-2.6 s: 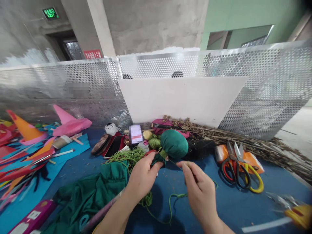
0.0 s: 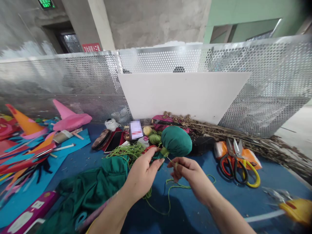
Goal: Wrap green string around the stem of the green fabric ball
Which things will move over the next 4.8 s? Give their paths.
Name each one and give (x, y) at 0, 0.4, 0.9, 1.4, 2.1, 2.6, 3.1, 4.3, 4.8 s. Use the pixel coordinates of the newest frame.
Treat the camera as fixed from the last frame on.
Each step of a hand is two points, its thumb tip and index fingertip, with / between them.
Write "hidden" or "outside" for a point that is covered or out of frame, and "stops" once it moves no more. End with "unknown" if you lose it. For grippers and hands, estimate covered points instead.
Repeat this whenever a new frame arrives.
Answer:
green fabric ball on a pink stick: (175, 142) (164, 135) (176, 142) (180, 144) (184, 156) (206, 206) (196, 166) (189, 152) (186, 150)
green string: (172, 186) (186, 176) (175, 187) (173, 190) (173, 189) (185, 183) hidden (171, 188) (171, 188)
left hand: (162, 157)/(164, 150) (154, 151)/(157, 143) (163, 158)/(165, 150) (167, 163)/(169, 150) (165, 171)/(168, 163) (172, 198)/(175, 200) (170, 177)/(174, 165) (168, 168)/(171, 157) (168, 167)/(170, 155)
right hand: (172, 164)/(167, 167) (200, 163)/(198, 160) (175, 165)/(175, 177) (179, 174)/(187, 192) (181, 179)/(183, 189) (183, 164)/(186, 174) unknown

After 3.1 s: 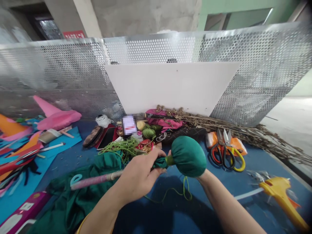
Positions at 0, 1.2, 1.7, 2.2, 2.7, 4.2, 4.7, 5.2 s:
green fabric ball on a pink stick: (187, 157) (181, 144) (178, 143) (167, 135) (166, 136) (191, 179) (194, 170) (165, 133)
green string: hidden (162, 179) (162, 179) (162, 179) (161, 182) (181, 188) (179, 187) (176, 192)
left hand: (162, 169)/(166, 158) (161, 161)/(164, 150) (160, 159)/(163, 148) (154, 152)/(157, 143) (151, 152)/(152, 144) (172, 173)/(174, 173) (160, 169)/(170, 164) (153, 154)/(153, 145)

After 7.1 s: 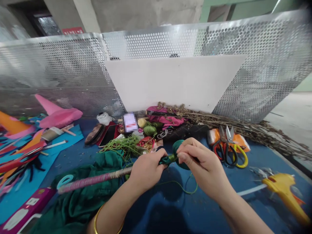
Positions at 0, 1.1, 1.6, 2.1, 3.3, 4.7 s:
green fabric ball on a pink stick: (178, 151) (195, 176) (193, 167) (177, 138) (185, 141) (181, 167)
green string: (183, 189) (189, 188) (186, 185) hidden (169, 188) (185, 187)
left hand: (163, 164)/(166, 162) (176, 170)/(177, 171) (161, 165)/(172, 163) (161, 158)/(162, 149) (168, 162)/(168, 151) (167, 170)/(170, 164)
right hand: (179, 153)/(182, 167) (180, 145)/(179, 152) (190, 144)/(198, 152) unknown

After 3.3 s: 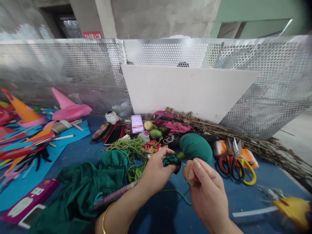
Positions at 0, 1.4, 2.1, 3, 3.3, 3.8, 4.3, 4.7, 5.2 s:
green fabric ball on a pink stick: (195, 148) (188, 175) (201, 190) (206, 168) (181, 139) (193, 152) (191, 151) (184, 144) (187, 144)
green string: (180, 194) (195, 195) (194, 197) (188, 198) (179, 192) (179, 193) (177, 187) (174, 185) (175, 181)
left hand: (176, 168)/(176, 157) (173, 176)/(176, 171) (174, 177)/(179, 178) (170, 170)/(178, 162) (162, 155)/(163, 147) (172, 167)/(174, 158) (171, 167)/(173, 160) (169, 161)/(169, 151) (170, 161)/(170, 147)
right hand: (194, 161)/(193, 182) (188, 161)/(185, 171) (188, 160)/(186, 168) (184, 156)/(187, 160) (175, 172)/(177, 182) (187, 170)/(185, 185) (180, 166)/(181, 184) (183, 160)/(180, 175) (176, 157)/(176, 156)

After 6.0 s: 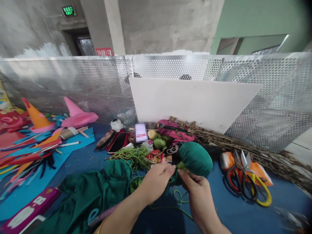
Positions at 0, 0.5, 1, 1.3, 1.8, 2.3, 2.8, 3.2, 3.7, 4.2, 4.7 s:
green fabric ball on a pink stick: (194, 159) (193, 160) (190, 157) (191, 156) (190, 153) (190, 153) (194, 164) (203, 203) (214, 203) (211, 200) (197, 179)
green string: (179, 198) (180, 196) (181, 196) (181, 196) (180, 196) (181, 178) (198, 195) (195, 196) (197, 171) (197, 170) (203, 161)
left hand: (178, 166)/(177, 179) (178, 170)/(182, 171) (178, 169)/(176, 177) (180, 170)/(178, 176) (176, 170)/(180, 166) (170, 168)/(174, 158) (173, 178)/(175, 176) (175, 191)/(178, 192) (185, 191)/(193, 185) (186, 191)/(193, 189) (171, 175)/(177, 174)
right hand: (177, 170)/(176, 168) (177, 171)/(175, 173) (172, 174)/(172, 170) (173, 175)/(174, 174) (177, 171)/(177, 171) (184, 183)/(182, 197) (192, 173)/(190, 189) (198, 170)/(188, 175) (198, 156)/(190, 158) (197, 156)/(190, 157) (215, 155)/(212, 162)

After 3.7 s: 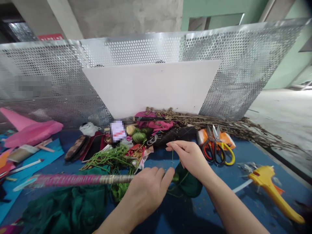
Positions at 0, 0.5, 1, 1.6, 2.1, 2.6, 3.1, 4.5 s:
green fabric ball on a pink stick: (188, 182) (186, 180) (173, 165) (167, 148) (157, 140) (164, 142) (164, 142) (172, 152)
green string: (173, 158) (173, 156) (175, 147) (173, 192) (167, 200) (160, 180) (164, 198) (161, 198)
left hand: (163, 180)/(171, 172) (164, 179)/(171, 175) (148, 170)/(155, 166) (138, 170)/(140, 161) (144, 167)/(143, 160) (149, 167)/(152, 162) (148, 173)/(154, 166) (155, 178)/(160, 167)
right hand: (171, 143)/(165, 147) (171, 144)/(165, 146) (185, 139)/(184, 146) (171, 174)/(173, 182) (151, 170)/(147, 164) (173, 189)/(164, 210) (174, 171)/(175, 197) (162, 184)/(166, 201)

